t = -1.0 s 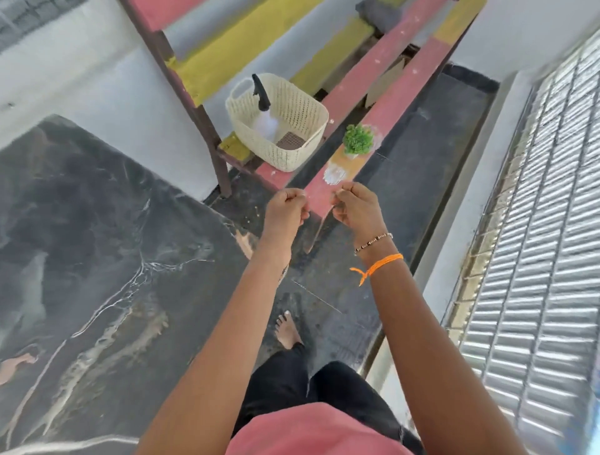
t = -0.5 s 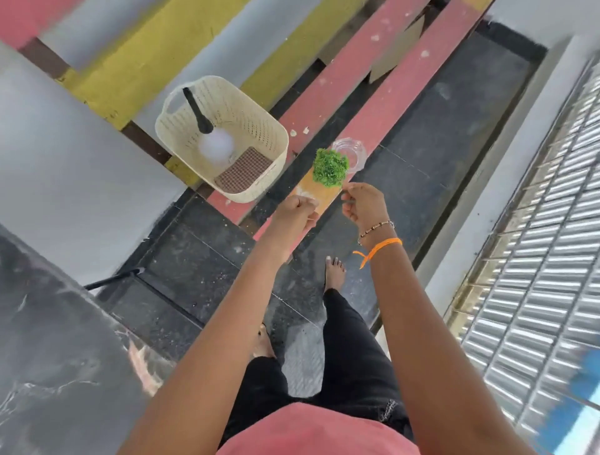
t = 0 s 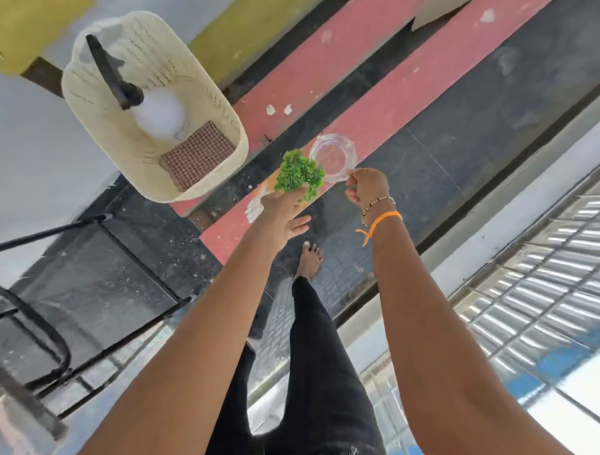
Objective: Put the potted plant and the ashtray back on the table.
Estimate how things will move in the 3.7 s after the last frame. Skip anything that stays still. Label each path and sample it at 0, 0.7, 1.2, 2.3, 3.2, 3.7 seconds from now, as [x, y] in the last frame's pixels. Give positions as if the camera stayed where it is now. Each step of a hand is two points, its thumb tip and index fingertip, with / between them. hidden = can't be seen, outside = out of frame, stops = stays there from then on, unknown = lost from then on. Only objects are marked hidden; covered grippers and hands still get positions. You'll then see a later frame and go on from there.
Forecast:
small green potted plant: [299, 174] [291, 165] [262, 185] outside outside outside
clear glass ashtray: [333, 157] [333, 158] [311, 179] outside outside outside
left hand: [310, 190]/[293, 196] [298, 176]/[278, 187] [267, 201]/[258, 199] outside outside outside
right hand: [355, 177]/[352, 174] [349, 168]/[355, 163] [332, 186]/[341, 185] outside outside outside

